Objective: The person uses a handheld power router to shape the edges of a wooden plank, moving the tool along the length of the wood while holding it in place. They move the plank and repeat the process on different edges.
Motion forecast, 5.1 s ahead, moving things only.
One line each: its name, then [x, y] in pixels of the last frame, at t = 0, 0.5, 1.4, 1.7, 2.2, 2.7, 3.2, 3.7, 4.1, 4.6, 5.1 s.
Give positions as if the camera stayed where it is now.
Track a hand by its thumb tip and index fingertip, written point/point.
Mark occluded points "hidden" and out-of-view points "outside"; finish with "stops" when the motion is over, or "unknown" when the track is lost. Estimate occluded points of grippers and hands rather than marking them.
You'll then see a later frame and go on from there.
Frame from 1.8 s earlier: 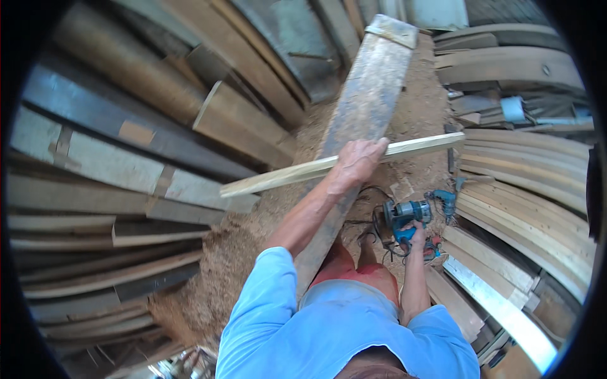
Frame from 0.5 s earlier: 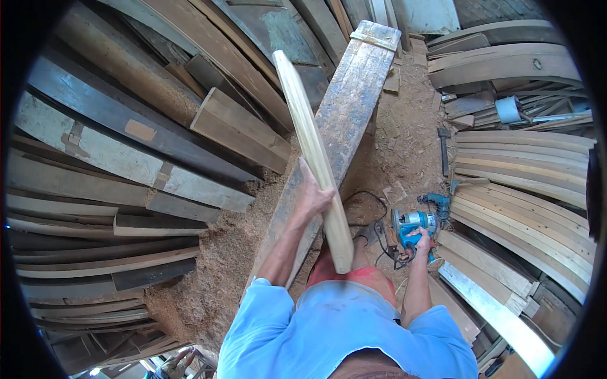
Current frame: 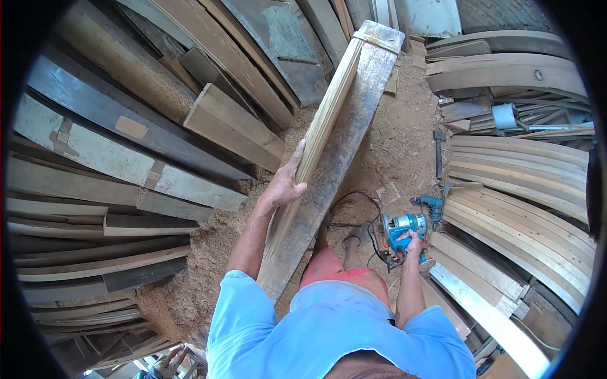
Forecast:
pale wooden plank: [311, 152] [312, 145] [330, 144] [339, 142] [342, 121] [340, 121] [339, 125] [345, 123] [344, 128] [344, 130] [341, 135]
blue handheld power router: [405, 230] [399, 224] [397, 223] [398, 225] [397, 228] [401, 223] [406, 199] [371, 202] [339, 222] [360, 181] [384, 116]
left hand: [301, 184]/[300, 139] [309, 174]/[302, 140] [327, 187]/[324, 151] [345, 198]/[346, 159] [358, 158]/[355, 127] [293, 183]/[275, 178] [293, 182]/[279, 178] [300, 168]/[293, 167] [303, 168]/[296, 164] stops
right hand: [409, 229]/[409, 233] [405, 225]/[403, 228] [401, 225]/[400, 228] [402, 227]/[401, 230] [400, 233]/[402, 230] [399, 228]/[400, 227] [400, 222]/[404, 213] [353, 250]/[363, 236] [303, 256]/[313, 250] [324, 221]/[333, 214] [361, 142]/[373, 132]

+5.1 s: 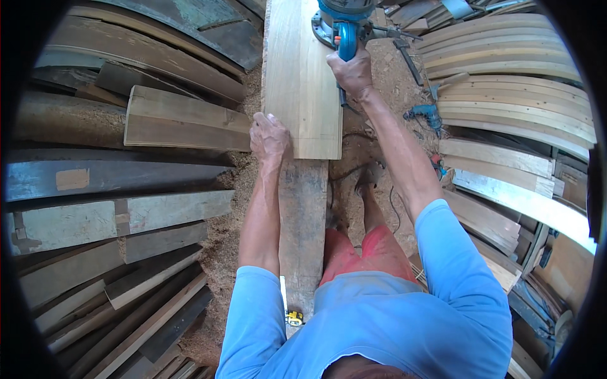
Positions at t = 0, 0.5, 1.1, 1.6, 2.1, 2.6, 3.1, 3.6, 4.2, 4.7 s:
pale wooden plank: [302, 64] [302, 58] [301, 52] [301, 53] [300, 50] [301, 47] [305, 46] [300, 50] [302, 61] [303, 56]
blue handheld power router: [343, 17] [350, 117] [347, 125] [348, 52] outside outside outside outside [347, 131] [347, 145]
left hand: [273, 116]/[264, 121] [272, 113]/[263, 119] [274, 96]/[260, 95] [276, 70]/[263, 70] [278, 55]/[267, 55] [277, 61]/[263, 57] [278, 62]/[264, 58] [276, 56]/[260, 54] [287, 75]/[270, 62] [285, 82]/[267, 68]
right hand: [330, 55]/[338, 40] [329, 186]/[337, 171] [325, 191]/[334, 173] [329, 116]/[337, 99] [329, 49]/[336, 40] [328, 10]/[333, 2] outside [327, 0]/outside [327, 197]/[334, 178] [325, 206]/[332, 189]

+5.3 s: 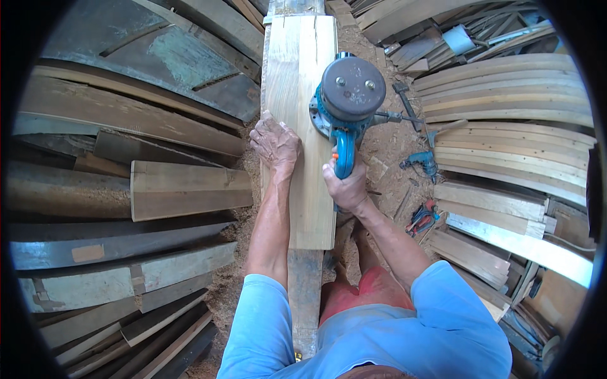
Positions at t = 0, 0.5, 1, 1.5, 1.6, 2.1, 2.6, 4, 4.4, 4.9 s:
pale wooden plank: [299, 128] [302, 117] [299, 121] [296, 121] [296, 120] [287, 121] [272, 179] [276, 218] [269, 215] [261, 212]
blue handheld power router: [347, 98] [341, 17] outside [413, 162] [412, 191] [419, 231] [426, 219] [416, 209] [406, 208] [398, 207]
left hand: [282, 126]/[265, 113] [283, 126]/[266, 109] [279, 126]/[260, 111] [281, 118]/[257, 109] [283, 116]/[258, 107] [314, 139]/[294, 105] [255, 194]/[262, 169] [293, 242]/[263, 204] [287, 241]/[259, 206] [272, 232]/[248, 207]
right hand: [327, 166]/[334, 152] [329, 67]/[334, 56] [345, 18]/[347, 11] [415, 159]/[412, 165] [414, 189]/[411, 194] [420, 231]/[418, 236] [432, 219]/[430, 225] [423, 205]/[425, 211] [413, 205]/[415, 211] [405, 204]/[407, 207]

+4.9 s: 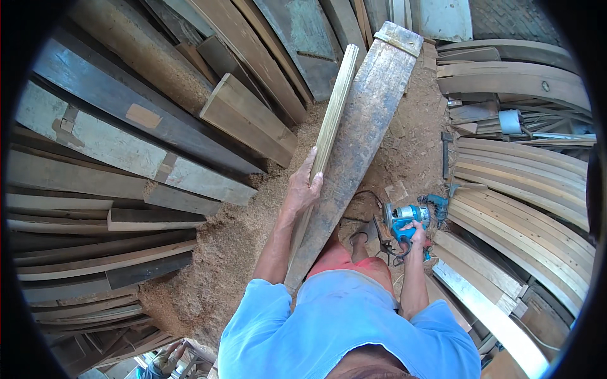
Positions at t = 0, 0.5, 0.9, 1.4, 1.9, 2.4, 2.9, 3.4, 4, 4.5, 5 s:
pale wooden plank: [320, 156] [320, 156] [318, 158] [316, 188] [326, 191] [320, 191] [335, 183] [335, 182] [340, 169] [339, 160] [337, 164]
blue handheld power router: [407, 220] [403, 218] [404, 220] [405, 216] [410, 201] [410, 203] [414, 214] [415, 221] [415, 216] [412, 231] [400, 237]
left hand: [319, 175]/[313, 148] [316, 177]/[310, 147] [314, 195]/[301, 161] [307, 230]/[298, 199] [326, 228]/[313, 204] [319, 226]/[307, 200] [330, 234]/[320, 204] [333, 236]/[322, 206] [331, 216]/[327, 189] [337, 206]/[337, 184] [290, 249]/[308, 233]
right hand: [413, 220]/[413, 223] [409, 218]/[410, 219] [410, 218]/[412, 220] [413, 213]/[414, 215] [417, 195]/[416, 197] [417, 197]/[415, 200] [419, 207]/[417, 213] [419, 215]/[418, 220] [418, 213]/[418, 216] [415, 229]/[415, 232] [406, 236]/[406, 238]

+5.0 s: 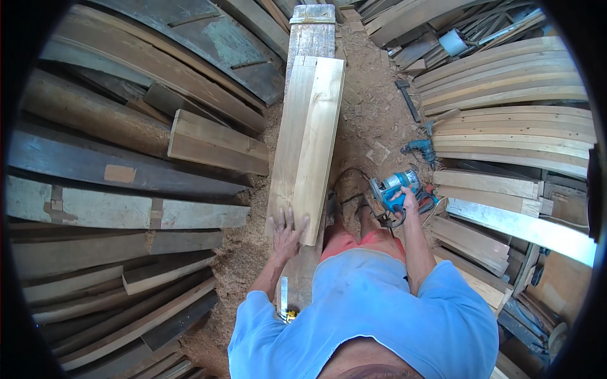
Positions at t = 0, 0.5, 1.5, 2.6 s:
pale wooden plank: [305, 147] [306, 105] [281, 96] [294, 99]
blue handheld power router: [396, 189] [385, 190] [405, 222] [420, 237]
left hand: [298, 244]/[306, 221] [314, 192]/[298, 158] [274, 152]/[255, 143] [278, 155]/[247, 149]
right hand: [401, 185]/[401, 187] [391, 193]/[390, 192] [405, 224]/[404, 226] [424, 243]/[423, 246]

